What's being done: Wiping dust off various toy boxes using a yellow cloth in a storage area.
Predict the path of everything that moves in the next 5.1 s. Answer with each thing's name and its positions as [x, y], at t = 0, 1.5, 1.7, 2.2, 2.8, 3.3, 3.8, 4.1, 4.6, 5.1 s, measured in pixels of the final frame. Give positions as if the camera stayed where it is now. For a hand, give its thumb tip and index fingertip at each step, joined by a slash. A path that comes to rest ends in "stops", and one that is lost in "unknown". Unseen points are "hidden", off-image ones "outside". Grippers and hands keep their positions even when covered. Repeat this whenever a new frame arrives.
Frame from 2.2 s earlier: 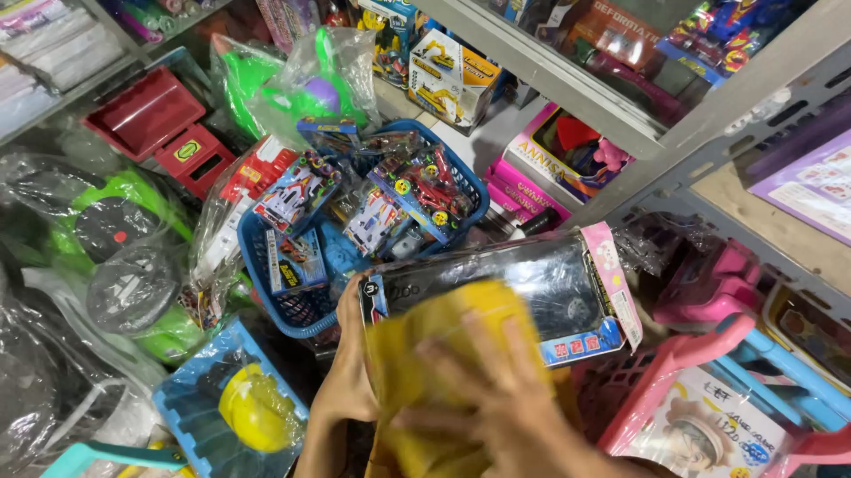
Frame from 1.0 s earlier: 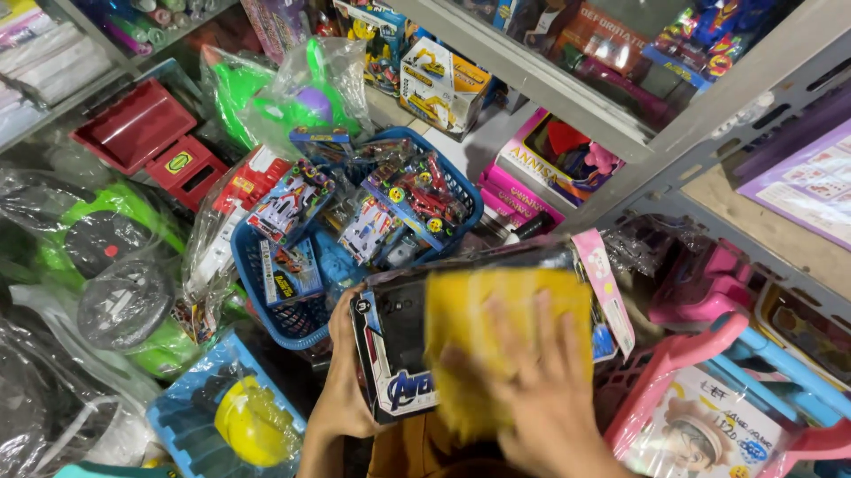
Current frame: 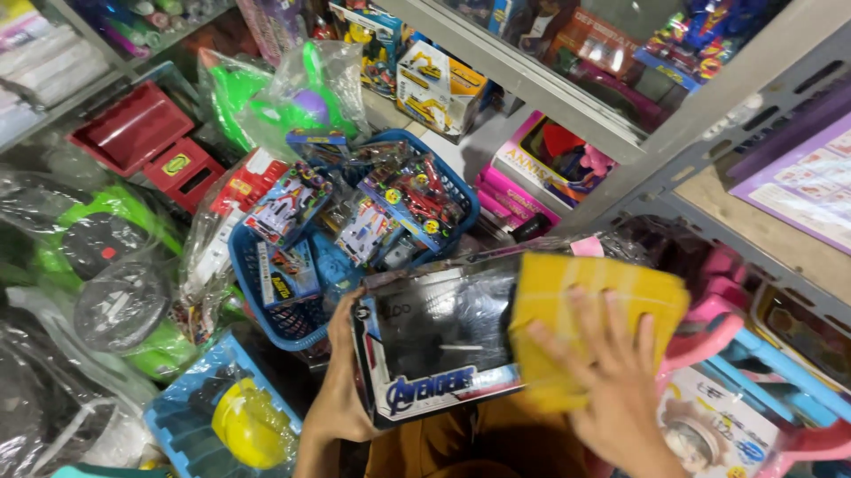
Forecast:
yellow cloth: [593, 327] [505, 284] [446, 292] [417, 363] [522, 361] [775, 362] [541, 335] [491, 333] [444, 297] [439, 366]
left hand: [403, 416]/[347, 301] [402, 419]/[354, 297] [403, 417]/[359, 297] [395, 421]/[370, 316] [405, 405]/[351, 296] [404, 413]/[351, 296] [406, 417]/[361, 301] [407, 417]/[358, 301] stops
right hand: [579, 389]/[536, 324] [486, 335]/[453, 277] [431, 359]/[408, 300] [454, 432]/[369, 404] [520, 411]/[484, 376] [689, 387]/[712, 365] [535, 384]/[497, 321] [493, 372]/[455, 323] [424, 371]/[422, 292] [459, 430]/[386, 392]

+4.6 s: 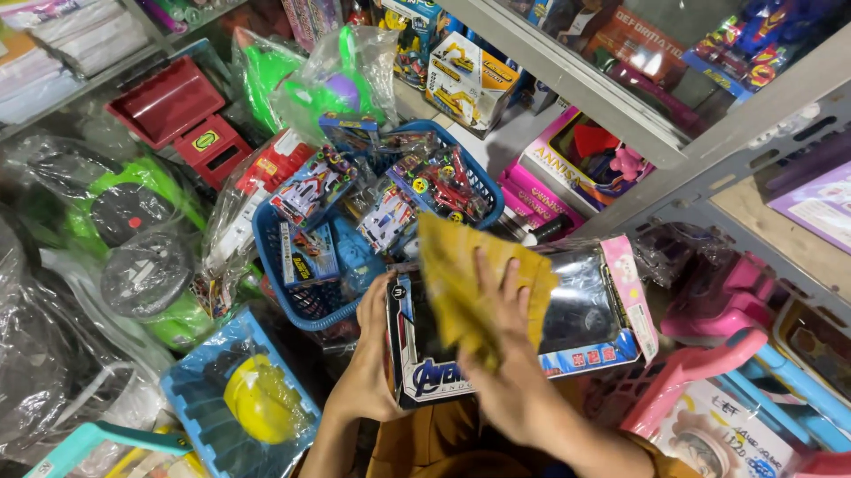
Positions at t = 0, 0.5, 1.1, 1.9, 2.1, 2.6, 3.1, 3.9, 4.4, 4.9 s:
Avengers toy box: [519, 321] [519, 322] [525, 323] [517, 328] [528, 344] [523, 345] stops
yellow cloth: [481, 284] [469, 352] [585, 346] [660, 317] [677, 326] [663, 304] [670, 328] [710, 357] [673, 359] [696, 335]
left hand: [425, 401]/[385, 280] [424, 409]/[382, 283] [431, 386]/[387, 274] [416, 377]/[389, 265] [409, 386]/[400, 276] [410, 393]/[398, 282] [408, 386]/[395, 280] stops
right hand: [455, 355]/[460, 277] [484, 417]/[417, 373] [555, 422]/[530, 359] [670, 343]/[652, 351] [675, 368]/[645, 376] [654, 363]/[636, 356] [671, 376]/[657, 361] [741, 409]/[697, 372] [655, 388]/[619, 380] [722, 383]/[677, 345]

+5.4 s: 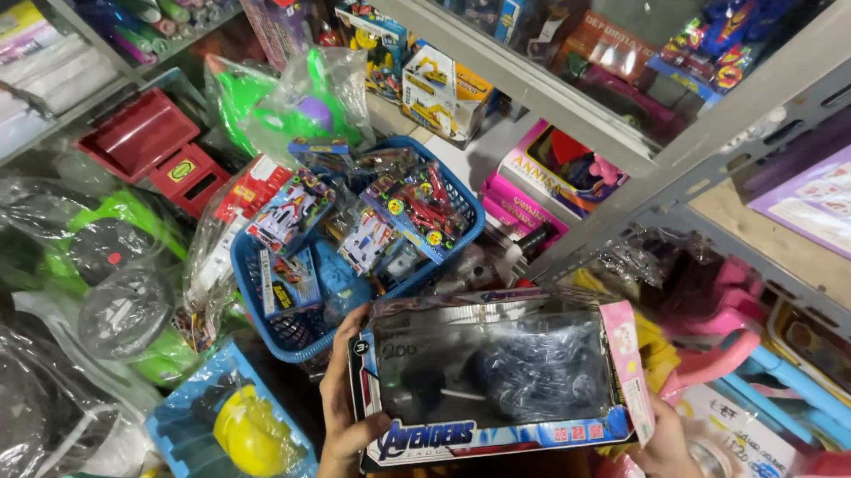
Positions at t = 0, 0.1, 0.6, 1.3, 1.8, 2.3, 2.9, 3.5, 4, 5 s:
Avengers toy box: [497, 380] [496, 380] [491, 375] [492, 371] [495, 350] [495, 384] [504, 387] [507, 384] stops
yellow cloth: [649, 348] [669, 360] [647, 342] [643, 348] [637, 310] [620, 343] [552, 358] [499, 380] [543, 321] [526, 426]
left hand: [377, 423]/[359, 320] [375, 423]/[357, 318] [378, 422]/[355, 319] [379, 425]/[350, 308] outside/[334, 328] [398, 472]/[356, 334] outside/[364, 340] [406, 470]/[368, 339] [405, 466]/[367, 333] [406, 455]/[366, 330]
right hand: [638, 388]/[611, 382] [679, 399]/[637, 391] [639, 386]/[614, 383] [627, 379]/[603, 366] [624, 375]/[614, 387] [603, 418]/[549, 342] [554, 426]/[519, 324] [532, 443]/[448, 381] [541, 372]/[494, 305] outside/[477, 445]

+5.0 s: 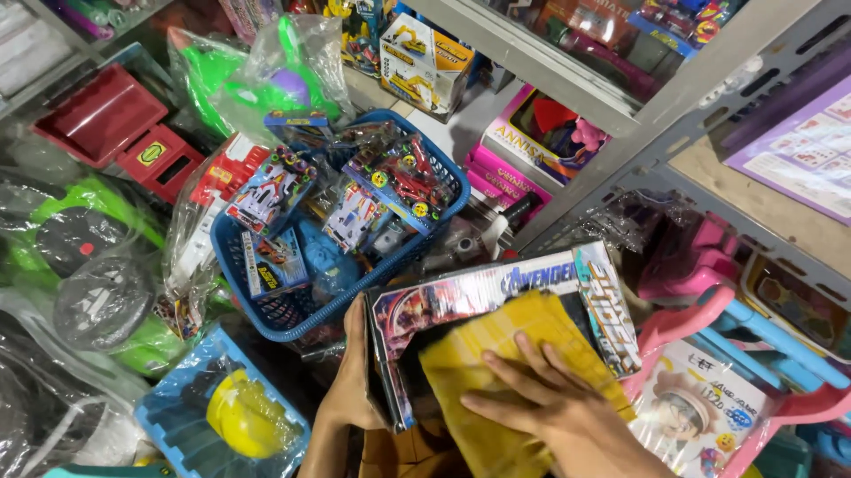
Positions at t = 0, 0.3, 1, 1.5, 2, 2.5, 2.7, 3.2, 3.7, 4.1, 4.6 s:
Avengers toy box: [500, 337] [504, 338] [506, 336] [492, 331] [487, 327] [486, 330] [487, 335] [489, 332] [487, 331] [486, 329] [495, 315]
yellow cloth: [521, 380] [583, 388] [646, 294] [563, 289] [453, 284] [442, 378] [494, 379] [620, 332] [591, 292] [577, 256] [407, 315]
left hand: [405, 418]/[357, 299] [414, 412]/[363, 299] [403, 424]/[366, 300] [385, 424]/[351, 302] [388, 415]/[345, 296] [380, 426]/[342, 302] [394, 416]/[347, 297] [388, 417]/[348, 301] [383, 425]/[347, 299] [388, 418]/[349, 298] [388, 406]/[368, 312]
right hand: [536, 429]/[474, 400] [609, 454]/[564, 411] [656, 360]/[643, 276] [562, 339]/[495, 292] [471, 343]/[394, 288] [496, 419]/[411, 411] [509, 433]/[451, 410] [645, 389]/[592, 325] [611, 356]/[554, 285] [561, 304]/[540, 226] [444, 363]/[364, 327]

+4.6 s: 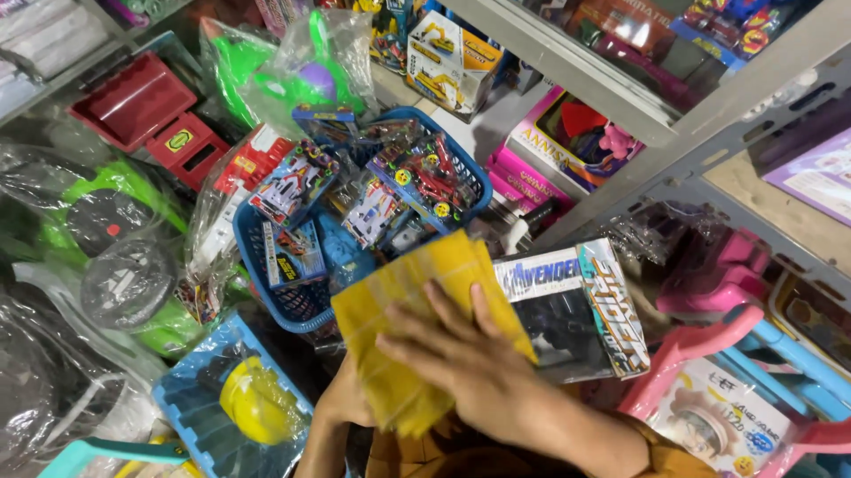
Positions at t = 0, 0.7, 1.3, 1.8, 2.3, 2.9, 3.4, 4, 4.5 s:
Avengers toy box: [513, 329] [504, 340] [506, 341] [507, 342] [514, 337] [510, 345] [512, 347] [507, 345] [511, 336]
yellow cloth: [428, 327] [557, 357] [640, 338] [590, 311] [489, 296] [538, 375] [605, 351] [596, 307] [467, 294]
left hand: [401, 415]/[386, 319] [407, 422]/[364, 304] stops
right hand: [462, 378]/[385, 337] [569, 397]/[515, 352] [652, 394]/[623, 325] [583, 361]/[529, 300] [479, 340]/[433, 290] [543, 420]/[488, 382] [627, 401]/[584, 337] [589, 346]/[552, 285] [480, 340]/[415, 289]

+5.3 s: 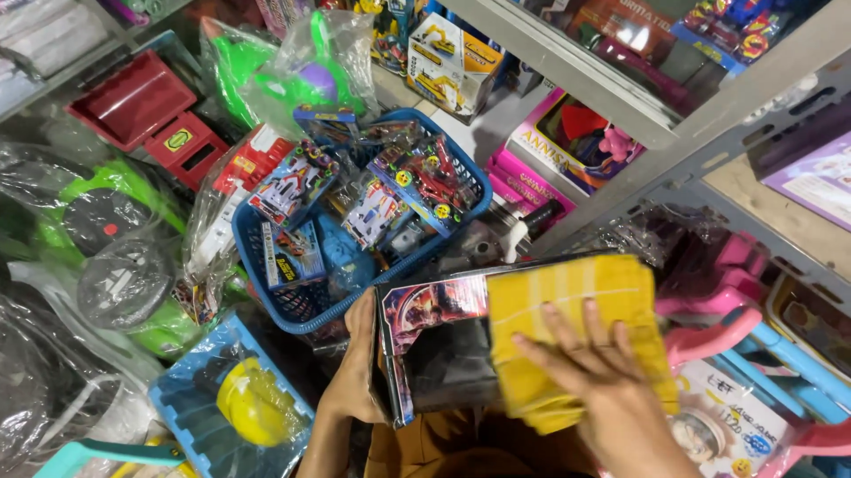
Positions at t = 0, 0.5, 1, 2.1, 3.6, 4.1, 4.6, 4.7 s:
Avengers toy box: [508, 340] [508, 333] [486, 353] [564, 347] [543, 342] [536, 331] [525, 339] [529, 331]
yellow cloth: [577, 337] [653, 348] [575, 261] [622, 214] [574, 395] [533, 365] [588, 345] [547, 393]
left hand: [399, 415]/[370, 293] [428, 427]/[369, 298] outside/[404, 327] [487, 397]/[465, 257] [459, 413]/[438, 269] [450, 408]/[451, 281] [457, 401]/[428, 261] [445, 400]/[429, 262]
right hand: [590, 388]/[524, 336] [648, 383]/[647, 334] [580, 281]/[578, 240] [617, 254]/[628, 209] [554, 445]/[508, 448] [516, 468]/[457, 423] [593, 450]/[531, 371] [578, 474]/[538, 460]

